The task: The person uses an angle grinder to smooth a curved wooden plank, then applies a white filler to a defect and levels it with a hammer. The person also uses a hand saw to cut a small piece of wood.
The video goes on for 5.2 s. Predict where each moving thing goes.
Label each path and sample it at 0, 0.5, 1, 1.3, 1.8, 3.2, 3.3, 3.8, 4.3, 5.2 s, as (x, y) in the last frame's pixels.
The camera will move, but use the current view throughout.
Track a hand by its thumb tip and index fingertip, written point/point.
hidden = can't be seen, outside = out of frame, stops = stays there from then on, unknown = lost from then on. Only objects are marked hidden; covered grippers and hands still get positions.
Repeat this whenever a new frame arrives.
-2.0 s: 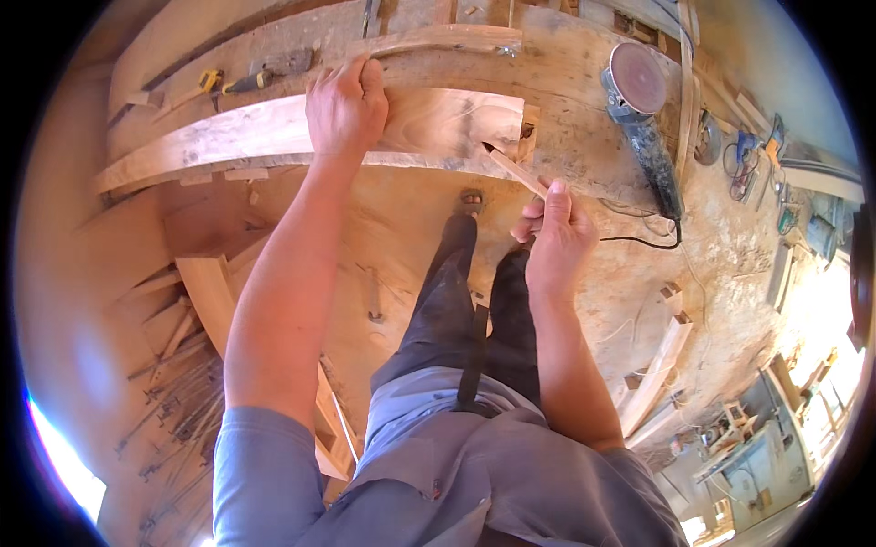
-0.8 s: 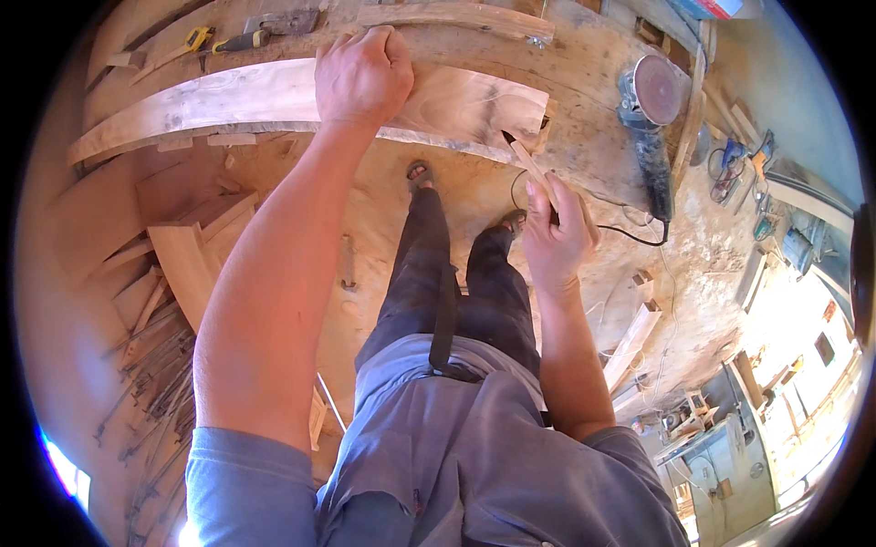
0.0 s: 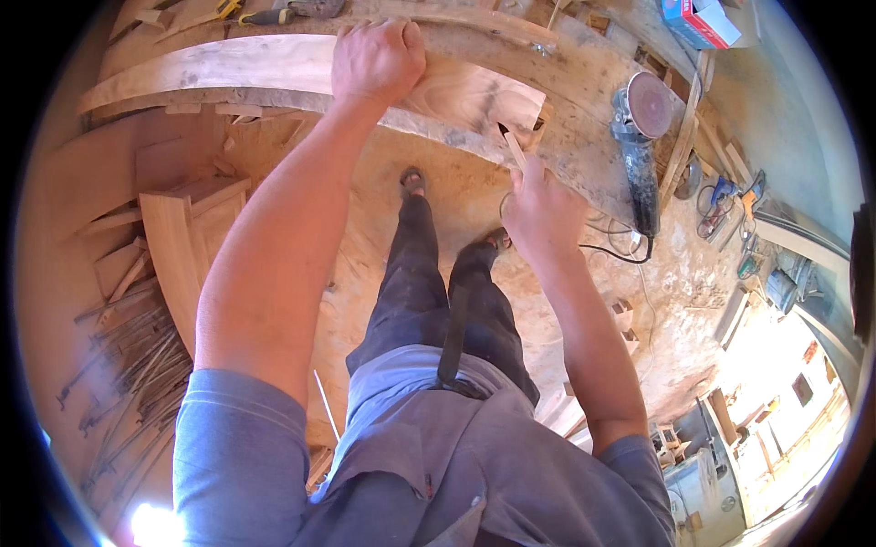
small pointed wooden stick: (520, 156) (562, 187) (497, 119) (449, 81) hidden hidden (463, 128) (521, 130) stops
angle grinder with sanding disc: (638, 155) (638, 155) (638, 155) (633, 155) (638, 178) (693, 209) (687, 207) (666, 206) (634, 193) (609, 195)
left hand: (409, 29)/(402, 40) (411, 28)/(404, 29) (505, 119)/(530, 144) (456, 98)/(447, 100) (550, 182)/(542, 193) (544, 151)/(524, 141) (474, 114)/(444, 102) (521, 149)/(513, 152) (512, 130)/(504, 135) (507, 134)/(506, 141)
right hand: (516, 177)/(526, 173) (553, 204)/(564, 190) (501, 177)/(520, 119) (638, 188)/(669, 166) (632, 219)/(630, 195) (681, 261)/(666, 231) (676, 261)/(660, 221) (661, 257)/(643, 227) (636, 242)/(614, 215) (606, 241)/(583, 218)

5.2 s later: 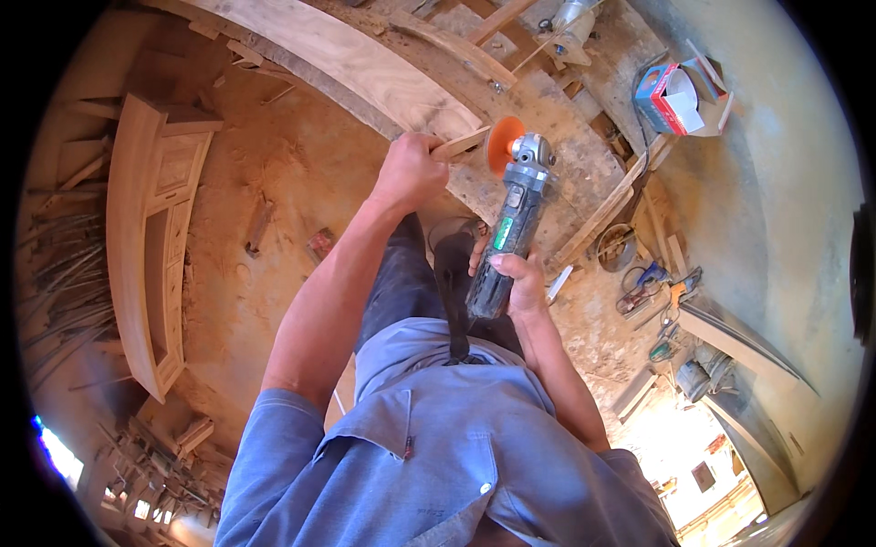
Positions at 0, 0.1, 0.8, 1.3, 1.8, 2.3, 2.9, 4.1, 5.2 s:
small pointed wooden stick: (458, 144) (457, 145) (460, 145) (455, 134) (454, 133) (455, 135) (458, 134) (437, 171) (439, 153)
angle grinder with sanding disc: (513, 222) (507, 222) (506, 217) (533, 231) (517, 228) (519, 227) (534, 226) (554, 236) (556, 246)
left hand: (443, 148)/(441, 155) (445, 149)/(443, 155) (444, 151)/(438, 163) (433, 144)/(441, 125) (431, 141)/(438, 128) (432, 142)/(438, 130) (440, 149)/(431, 143) (442, 192)/(430, 213) (449, 163)/(437, 183)
right hand: (499, 259)/(486, 238) (491, 260)/(481, 236) (485, 248)/(481, 227) (514, 267)/(507, 249) (495, 267)/(498, 239) (497, 264)/(498, 243) (511, 260)/(511, 247) (539, 268)/(531, 249) (544, 282)/(530, 269)

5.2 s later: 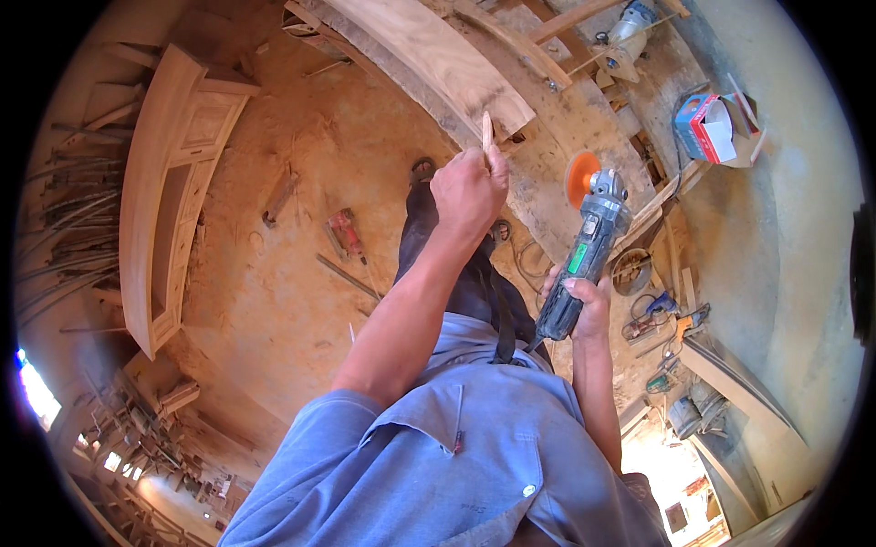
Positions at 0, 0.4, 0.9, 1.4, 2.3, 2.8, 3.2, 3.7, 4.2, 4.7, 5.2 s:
small pointed wooden stick: (487, 139) (490, 144) (491, 141) (492, 145) (494, 150) (494, 148) (494, 146) (493, 144) (490, 147) (511, 140) (508, 135)
left hand: (497, 150)/(481, 169) (501, 154)/(485, 177) (499, 148)/(489, 171) (489, 159)/(501, 177) (493, 164)/(508, 186) (495, 162)/(507, 185) (494, 162)/(507, 181) (489, 159)/(502, 157) (486, 160)/(501, 185) (496, 145)/(494, 142) (489, 131)/(487, 133)
right hand: (574, 281)/(560, 268) (575, 278)/(561, 265) (574, 285)/(562, 270) (575, 285)/(564, 267) (582, 281)/(574, 264) (580, 282)/(573, 263) (583, 282)/(575, 259) (584, 281)/(570, 265) (581, 280)/(570, 263) (580, 284)/(571, 263) (556, 278)/(556, 253)

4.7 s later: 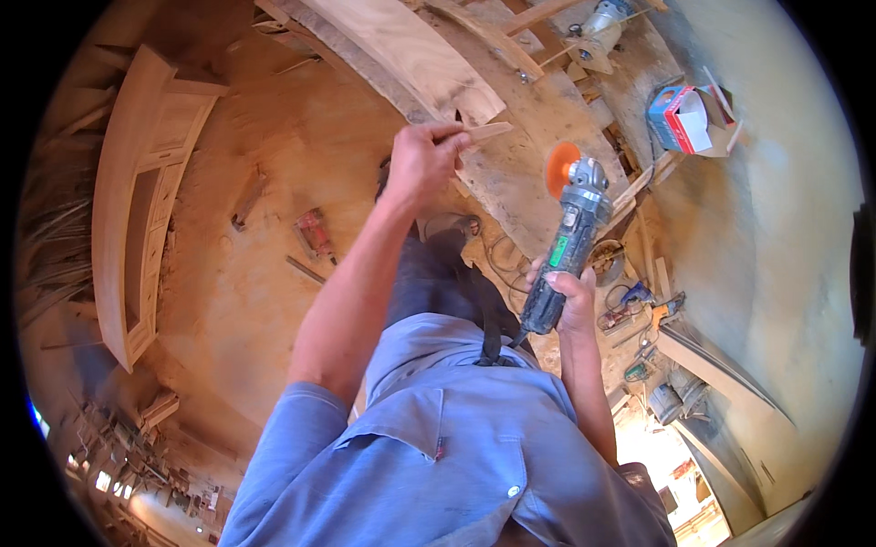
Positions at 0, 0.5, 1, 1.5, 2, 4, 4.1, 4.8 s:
small pointed wooden stick: (482, 133) (480, 128) (475, 128) (477, 128) (471, 138) (463, 130) (463, 129) (497, 149)
angle grinder with sanding disc: (571, 241) (551, 234) (543, 227) (546, 225) (576, 238) (566, 244) (566, 244) (589, 249)
left hand: (467, 138)/(465, 134) (460, 124)/(457, 126) (463, 125)/(459, 126) (464, 128)/(461, 127) (457, 152)/(452, 153) (467, 137)/(466, 157) (466, 137)/(465, 158) (524, 180)/(511, 183)
right hand: (555, 277)/(545, 256) (531, 271)/(530, 246) (521, 265)/(526, 245) (526, 263)/(528, 247) (556, 274)/(551, 257) (549, 279)/(541, 264) (550, 279)/(542, 263) (576, 280)/(568, 251)

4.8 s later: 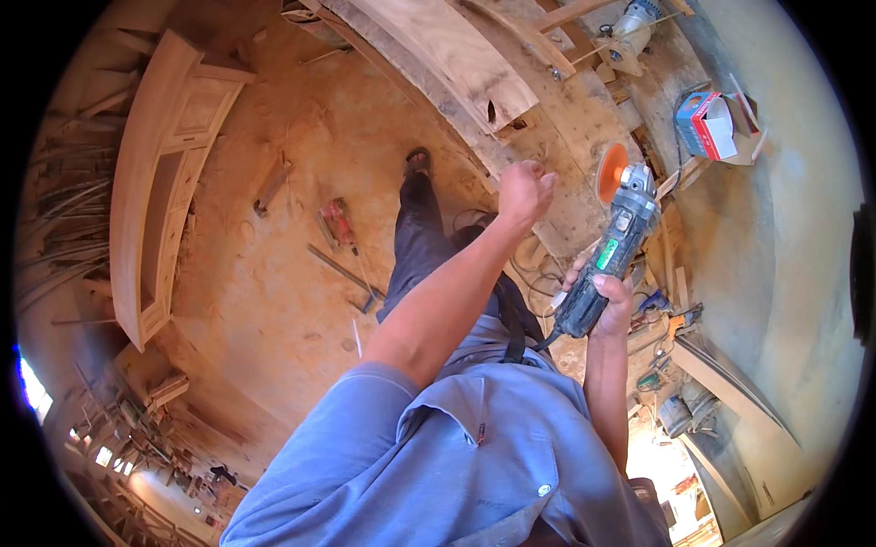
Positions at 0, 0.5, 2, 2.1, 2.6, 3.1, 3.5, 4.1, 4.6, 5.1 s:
long wooden plank: (411, 18) (411, 18) (411, 18) (411, 18) outside outside outside outside outside outside
small pointed wooden stick: (528, 143) (548, 157) stops
angle grinder with sanding disc: (615, 248) (611, 245) (597, 207) (593, 209) (589, 215) (578, 222) (581, 207) stops
left hand: (552, 177)/(538, 179) (622, 225)/(617, 253) (486, 224)/(481, 203) (471, 203)/(471, 170) (443, 85)/(500, 58) (446, 76)/(494, 56) (422, 46)/(458, 27) (390, 84)/(422, 64) (407, 98)/(432, 75) (408, 98)/(435, 72)
right hand: (601, 278)/(594, 249) (604, 278)/(582, 251) (597, 238)/(572, 217) (589, 239)/(567, 224) (572, 257)/(552, 242) (554, 262)/(535, 252) (535, 271)/(546, 274) (472, 152)/(512, 161) (484, 174)/(522, 177) (497, 166)/(525, 172)

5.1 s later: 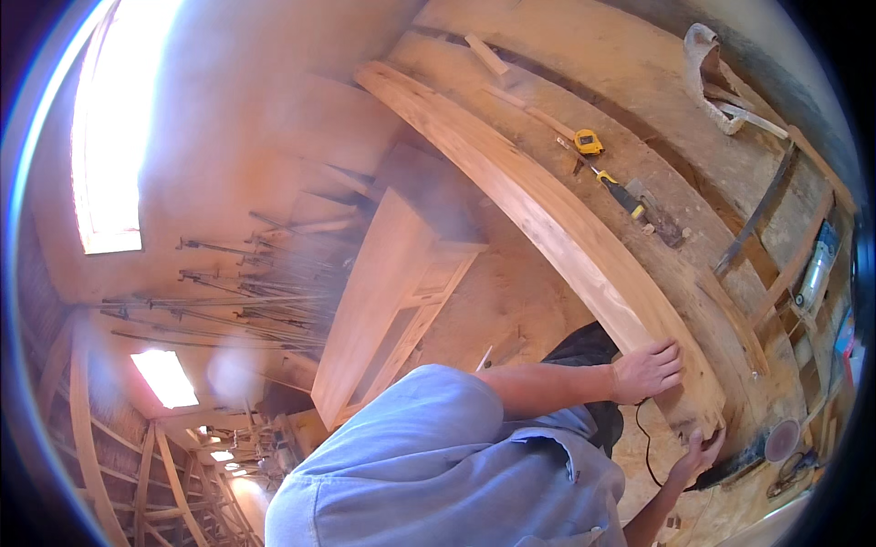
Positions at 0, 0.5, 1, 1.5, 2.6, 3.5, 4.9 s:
long wooden plank: (554, 219) (612, 294) (621, 284) (623, 289) (624, 292) (624, 292) (648, 318)
small pointed wooden stick: (737, 424) (737, 424) (737, 424) (728, 434) (714, 418) (714, 422) (725, 447)
left hand: (655, 389)/(677, 372) (644, 379)/(676, 361) (658, 362)/(687, 338) (667, 354)/(681, 336) (669, 354)/(679, 336) (668, 352)/(677, 333) (658, 396)/(692, 406)
right hand: (702, 431)/(720, 423) (695, 423)/(693, 429) (713, 432)/(712, 435) (719, 430)/(730, 426) (709, 421)/(706, 411) (713, 423)/(711, 412) (721, 444)/(715, 438)

